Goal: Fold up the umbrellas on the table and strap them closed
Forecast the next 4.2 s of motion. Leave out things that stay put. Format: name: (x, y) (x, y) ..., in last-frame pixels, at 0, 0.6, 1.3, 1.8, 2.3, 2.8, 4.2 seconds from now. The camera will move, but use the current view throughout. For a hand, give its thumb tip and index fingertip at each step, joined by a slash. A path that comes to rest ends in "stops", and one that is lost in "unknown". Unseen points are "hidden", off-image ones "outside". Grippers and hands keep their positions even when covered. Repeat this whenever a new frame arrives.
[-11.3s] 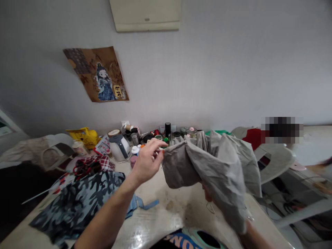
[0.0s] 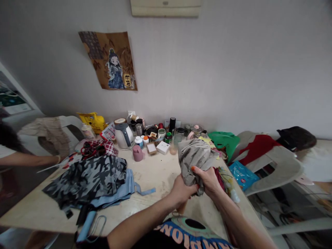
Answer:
grey umbrella with wooden handle: (193, 168) (199, 169) (196, 171) (192, 174) (193, 174) (197, 174) (183, 165)
left hand: (200, 187)/(196, 178) (180, 181)/(181, 171) (175, 170)/(180, 169) (185, 148)/(184, 144) (196, 191)/(200, 176) (205, 186)/(202, 172) unknown
right hand: (193, 166)/(195, 154) (200, 157)/(205, 152) (196, 161)/(200, 154) (189, 165)/(192, 154) (197, 166)/(199, 150) (199, 153)/(204, 146) (195, 176)/(192, 167)

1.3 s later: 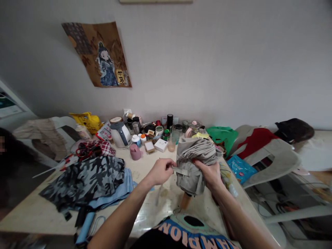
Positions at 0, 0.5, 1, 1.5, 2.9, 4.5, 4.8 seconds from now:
grey umbrella with wooden handle: (193, 169) (189, 173) (190, 172) (195, 173) (180, 164) (182, 168) (187, 169)
left hand: (172, 170)/(177, 168) (181, 146)/(181, 142) (193, 190)/(197, 174) (202, 185)/(200, 170) unknown
right hand: (193, 159)/(197, 152) (186, 164)/(189, 152) (194, 165)/(196, 148) (195, 151)/(201, 143) (192, 175)/(188, 166) (195, 177)/(185, 166) (194, 172)/(184, 159)

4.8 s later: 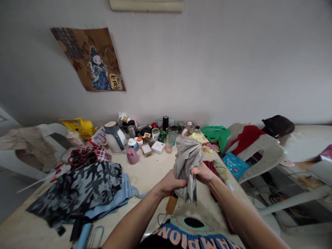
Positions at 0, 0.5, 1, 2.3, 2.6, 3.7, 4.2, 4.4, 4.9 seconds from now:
grey umbrella with wooden handle: (186, 168) (189, 164) (191, 163) (193, 166) (191, 167) (191, 171) (202, 180) (199, 179) (179, 168)
left hand: (190, 184)/(192, 174) (191, 183)/(187, 169) (192, 184)/(191, 179) (182, 179)/(192, 174) (187, 186)/(194, 175) (193, 193)/(194, 187) (200, 206)/(203, 188) (197, 201)/(199, 191) (182, 180)/(175, 165)
right hand: (192, 170)/(182, 159) (186, 155)/(191, 148) (189, 153)/(195, 147) (188, 168)/(190, 155) (185, 169)/(186, 159) (206, 167)/(198, 162) unknown

